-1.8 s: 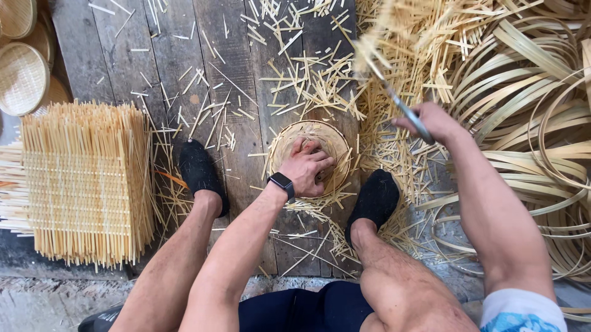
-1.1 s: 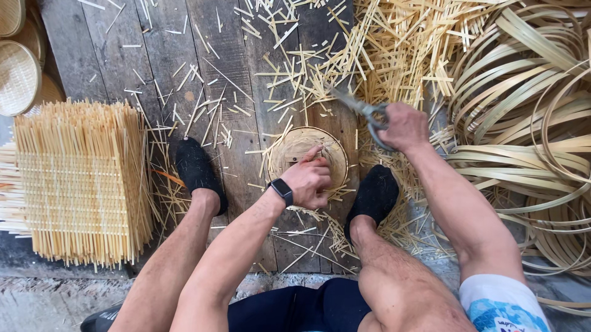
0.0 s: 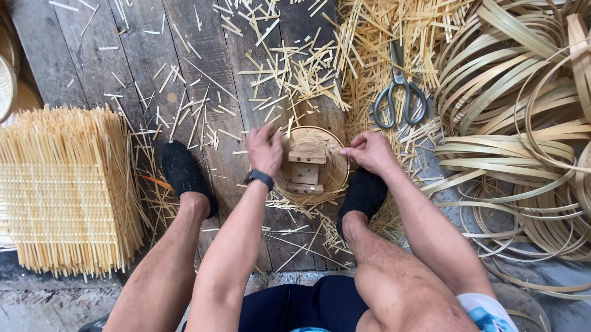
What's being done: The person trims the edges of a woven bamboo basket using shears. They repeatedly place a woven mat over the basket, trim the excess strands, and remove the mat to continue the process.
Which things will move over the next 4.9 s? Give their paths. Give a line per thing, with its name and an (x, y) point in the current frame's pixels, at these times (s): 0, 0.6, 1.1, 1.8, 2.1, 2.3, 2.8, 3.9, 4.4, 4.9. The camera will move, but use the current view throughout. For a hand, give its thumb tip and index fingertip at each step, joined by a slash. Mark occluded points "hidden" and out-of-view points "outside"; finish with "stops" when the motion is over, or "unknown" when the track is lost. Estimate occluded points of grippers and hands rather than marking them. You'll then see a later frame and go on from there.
round wooden mold with handle: (308, 165) (306, 160) (306, 143) (315, 138) (335, 154) (347, 160) (345, 176) (292, 148) (291, 136) hidden
round woven bamboo basket: (308, 166) (307, 162) (306, 144) (304, 133) (264, 140) (254, 144) (258, 133) hidden hidden hidden
woven bamboo mat: (55, 192) (55, 192) (55, 192) (55, 192) (55, 192) (55, 192) (55, 192) (36, 217) outside (282, 137)
left hand: (284, 137)/(275, 128) (271, 151)/(271, 151) (287, 172)/(288, 168) (301, 151)/(290, 129) (222, 131)/(236, 134) (206, 139)/(222, 137) (241, 159)/(243, 161) (105, 197)/(70, 196) outside/(6, 187) (303, 196)/(312, 177)
right hand: (343, 154)/(355, 148) (347, 152)/(347, 147) (338, 156)/(338, 159) (311, 160)/(330, 129) (356, 165)/(346, 139) (369, 166)/(356, 152) (367, 178)/(356, 166) (332, 167)/(324, 165) (344, 141)/(340, 137) (340, 138)/(339, 127)

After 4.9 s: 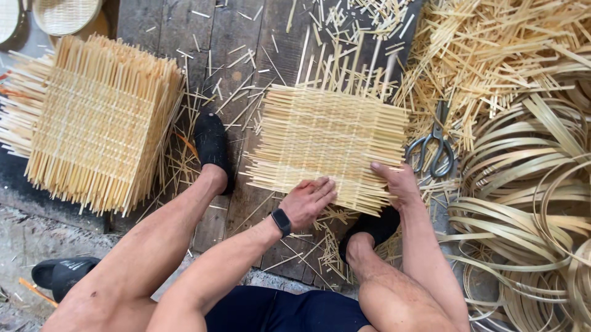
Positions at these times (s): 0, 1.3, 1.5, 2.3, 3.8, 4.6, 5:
woven bamboo mat: (328, 143) (331, 138) (332, 138) (330, 143) (341, 139) stops
thin bamboo hoop: hidden hidden hidden outside (367, 221) (351, 165) (339, 145)
left hand: (320, 205)/(336, 190) (313, 188)/(334, 154) (312, 190)/(333, 155) (323, 187)/(331, 154) (324, 142)/(344, 170) (290, 106)/(282, 132) (283, 117)/(286, 114)
right hand: (374, 163)/(372, 155) (433, 162)/(439, 158) (511, 199)/(537, 201) outside (396, 183)/(414, 163) (462, 157)/(448, 195) (397, 153)/(405, 144)

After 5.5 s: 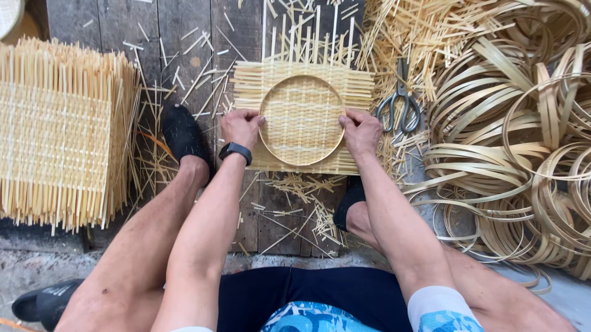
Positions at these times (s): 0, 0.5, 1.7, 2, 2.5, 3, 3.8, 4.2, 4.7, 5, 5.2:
woven bamboo mat: (303, 116) (303, 116) (295, 112) (310, 103) (312, 100) (310, 116) (299, 128) (302, 131) (298, 126) (312, 112) (321, 105)
thin bamboo hoop: (302, 121) (303, 120) (297, 125) (311, 119) (310, 118) (307, 126) (297, 132) (300, 136) (296, 130) (311, 114) (313, 114)
left hand: (261, 118)/(256, 114) (261, 122)/(257, 119) (257, 121)/(248, 113) (295, 80)/(295, 71) (297, 74)/(294, 73) (294, 74)/(290, 74) (286, 80)/(282, 92) (262, 85)/(255, 85) (264, 95)/(251, 85) (307, 97)/(296, 78) (314, 127)/(325, 112)
right hand: (342, 118)/(346, 109) (342, 114)/(348, 108) (319, 125)/(333, 93) (291, 165)/(284, 128) (282, 155)/(284, 127) (308, 77)/(308, 76) (316, 77)/(315, 93) (269, 83)/(284, 94) (284, 78)/(290, 67) (427, 96)/(426, 93) (473, 133)/(472, 127)

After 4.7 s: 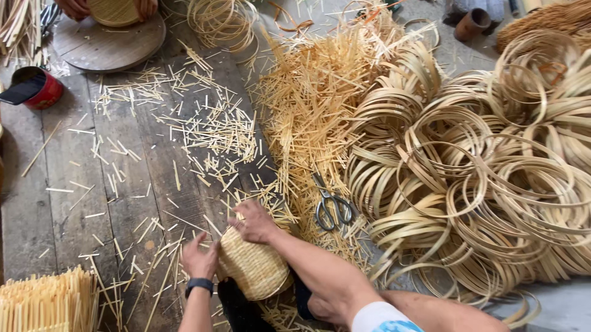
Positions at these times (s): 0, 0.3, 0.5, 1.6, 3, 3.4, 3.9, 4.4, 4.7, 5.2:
metal shears: (328, 198) (328, 198) (328, 198) (328, 198) (302, 239) (327, 242) (320, 234) stops
woven bamboo mat: (254, 256) (258, 241) (259, 235) (272, 242) (266, 249) (267, 245) (268, 244) (272, 248) (273, 253) (269, 252)
thin bamboo hoop: (254, 260) (259, 243) (261, 243) (273, 240) (266, 248) (267, 245) (269, 244) (273, 248) stops
left hand: (220, 241)/(207, 237) (250, 232)/(238, 221) (262, 255)/(264, 241) (205, 260)/(204, 252) (286, 262)/(251, 238) (287, 251)/(247, 235) (288, 255)/(250, 234) (287, 265)/(260, 230) (283, 272)/(266, 230) (292, 259)/(254, 238)
right hand: (226, 226)/(231, 215) (328, 201)/(329, 198) (365, 217)/(365, 212) (261, 266)/(260, 224) (296, 253)/(305, 257) (324, 254)/(339, 247) (329, 236)/(335, 231) (319, 235)/(330, 223) stops

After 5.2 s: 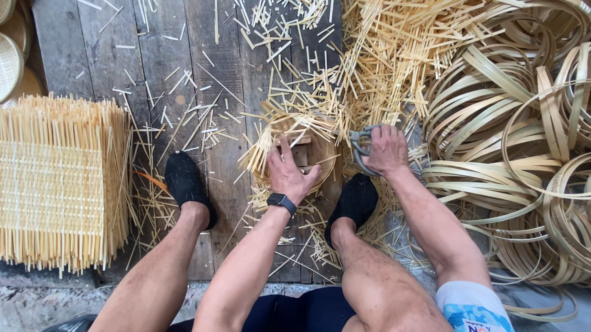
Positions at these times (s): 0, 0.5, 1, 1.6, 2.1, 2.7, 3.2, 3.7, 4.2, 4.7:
metal shears: (356, 141) (355, 138) (344, 131) (354, 139) (357, 144) (357, 130) (341, 131) (337, 135) (447, 119) (408, 89)
round wooden mold with handle: (301, 155) (307, 162) (304, 165) (299, 160) (298, 162) (300, 162) (299, 165) (296, 167) (288, 152) (289, 155)
woven bamboo mat: (295, 155) (300, 160) (300, 161) (298, 157) (297, 159) (300, 160) (299, 165) (296, 167) (288, 153) (289, 155)
thin bamboo hoop: (297, 155) (301, 161) (301, 162) (298, 158) (297, 161) (300, 161) (299, 165) (296, 167) (288, 153) (289, 155)
left hand: (318, 169)/(282, 134) (310, 182)/(300, 133) (295, 189)/(311, 142) (309, 178)/(278, 137) (303, 188)/(291, 136) (317, 183)/(299, 137) (310, 192)/(314, 149) (288, 197)/(315, 160) (310, 172)/(281, 127) (312, 175)/(281, 131)
right hand: (363, 148)/(378, 139) (357, 149)/(373, 134) (363, 138)/(366, 137) (365, 145)/(377, 143) (368, 145)/(375, 139) (373, 138)/(369, 133) (370, 141)/(367, 135) (363, 138)/(361, 138) (451, 135)/(473, 135) (405, 92)/(435, 97)

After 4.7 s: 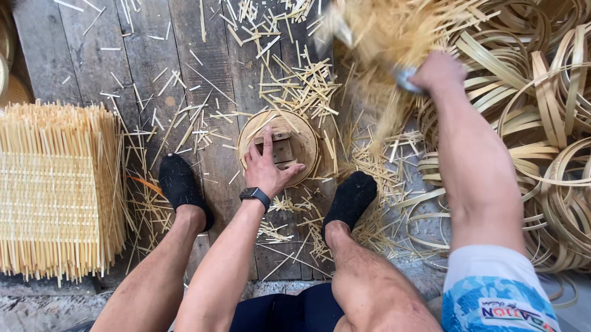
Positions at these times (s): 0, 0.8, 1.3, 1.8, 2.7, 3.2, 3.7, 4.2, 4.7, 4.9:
metal shears: (399, 74) (359, 106) stops
round wooden mold with handle: (279, 148) (293, 166) (293, 166) (292, 167) (290, 156) (289, 161) (286, 158) (296, 147) (353, 140) (353, 149)
woven bamboo mat: (279, 149) (295, 166) (295, 166) (292, 167) (290, 156) (289, 161) (282, 159) (283, 144) (266, 156) (266, 179)
thin bamboo hoop: (279, 149) (295, 166) (295, 166) (292, 167) (290, 156) (289, 161) (282, 159) (283, 144) (266, 156) (266, 179)
left hand: (303, 169)/(267, 126) (297, 126)/(291, 124) (264, 118)/(260, 113) (259, 156)/(252, 156) (280, 187)/(282, 186) (266, 187)/(269, 187) (259, 175)/(259, 175) (265, 151)/(262, 135) (233, 163)/(239, 169) (234, 190)/(237, 192)
right hand: (396, 77)/(427, 81) (323, 152)/(328, 144) (326, 152)/(336, 147) (326, 161)/(332, 157) (323, 171)/(319, 162) (325, 155)/(327, 150) (317, 156)/(326, 139) (299, 165)/(313, 129) (379, 152)/(366, 136) (378, 162)/(367, 143)

